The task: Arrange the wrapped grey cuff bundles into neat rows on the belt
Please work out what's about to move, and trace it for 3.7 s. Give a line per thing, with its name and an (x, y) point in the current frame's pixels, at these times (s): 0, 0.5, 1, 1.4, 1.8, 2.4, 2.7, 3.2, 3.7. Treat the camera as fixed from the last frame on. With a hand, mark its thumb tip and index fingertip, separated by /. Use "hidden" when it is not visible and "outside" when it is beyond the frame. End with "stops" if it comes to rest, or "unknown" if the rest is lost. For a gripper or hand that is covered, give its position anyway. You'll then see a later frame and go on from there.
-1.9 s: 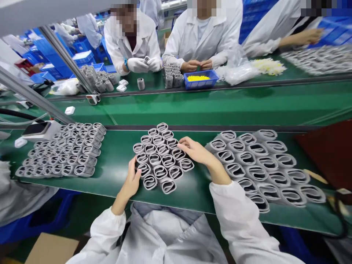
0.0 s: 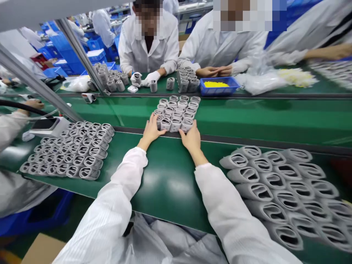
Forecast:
row of five grey cuffs: hidden hidden hidden hidden (177, 152) (178, 164) (177, 166) (177, 166) hidden
row of five grey cuffs: hidden hidden hidden hidden (180, 170) (172, 189) (172, 189) (172, 189) hidden
row of five grey cuffs: hidden hidden hidden hidden (173, 182) (169, 207) (167, 214) (165, 215) hidden
left hand: (164, 130)/(159, 113) (169, 147)/(171, 134) (178, 164)/(184, 150) (182, 191)/(205, 183) (174, 185)/(189, 174) (175, 225)/(182, 209) (172, 232)/(180, 217) (173, 240)/(177, 216) (141, 169)/(134, 152)
right hand: (180, 128)/(193, 119) (182, 176)/(181, 160) (286, 174)/(299, 167) (207, 161)/(213, 142) (176, 143)/(173, 133) (171, 169)/(162, 160) (181, 145)/(179, 132) (180, 147)/(179, 139) (204, 181)/(200, 174)

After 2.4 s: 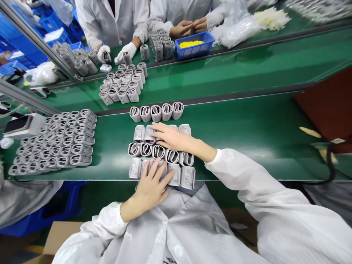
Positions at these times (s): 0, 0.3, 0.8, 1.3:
row of five grey cuffs: (161, 173) (161, 178) (159, 180) hidden
left hand: (169, 185)/(173, 171) (167, 191)/(172, 177) (168, 196)/(169, 177) (131, 148)/(120, 135)
right hand: (157, 140)/(148, 135) (163, 116)/(159, 104) (162, 118)/(160, 111) (186, 141)/(184, 138)

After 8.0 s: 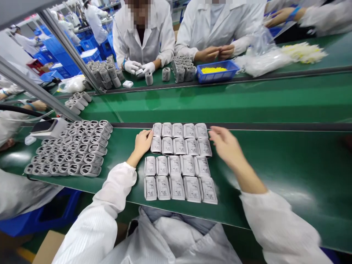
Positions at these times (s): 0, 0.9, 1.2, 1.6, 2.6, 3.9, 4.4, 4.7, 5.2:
right hand: (205, 131)/(206, 128) (199, 135)/(203, 125) stops

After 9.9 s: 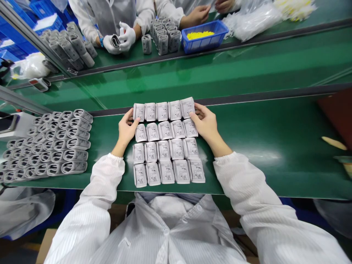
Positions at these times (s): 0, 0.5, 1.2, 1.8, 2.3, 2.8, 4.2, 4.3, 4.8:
left hand: (140, 117)/(134, 107) (140, 117)/(134, 107) (140, 117)/(134, 107) (140, 117)/(134, 108) (140, 118)/(134, 108) (138, 117)/(135, 109) (138, 117)/(134, 109) (138, 117)/(134, 109) (137, 118)/(133, 117)

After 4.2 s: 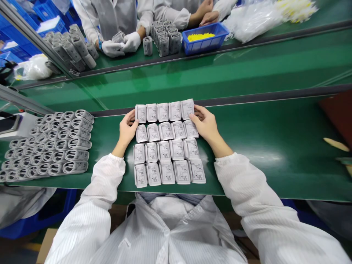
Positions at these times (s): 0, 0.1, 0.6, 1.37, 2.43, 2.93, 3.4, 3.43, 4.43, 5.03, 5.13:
row of five grey cuffs: (163, 111) (163, 111) (163, 111) (163, 112) (167, 115) (167, 117) (167, 116) (168, 117) (157, 116) (193, 112) (191, 121)
left hand: (139, 118)/(135, 110) (139, 118)/(135, 110) (138, 119)/(133, 117) (139, 119)/(134, 115) (142, 123)/(140, 115) (144, 124)/(143, 113) (146, 124)/(139, 111) (146, 124)/(139, 111) (152, 119)/(152, 108) (172, 125)/(167, 87) (188, 134)/(188, 90)

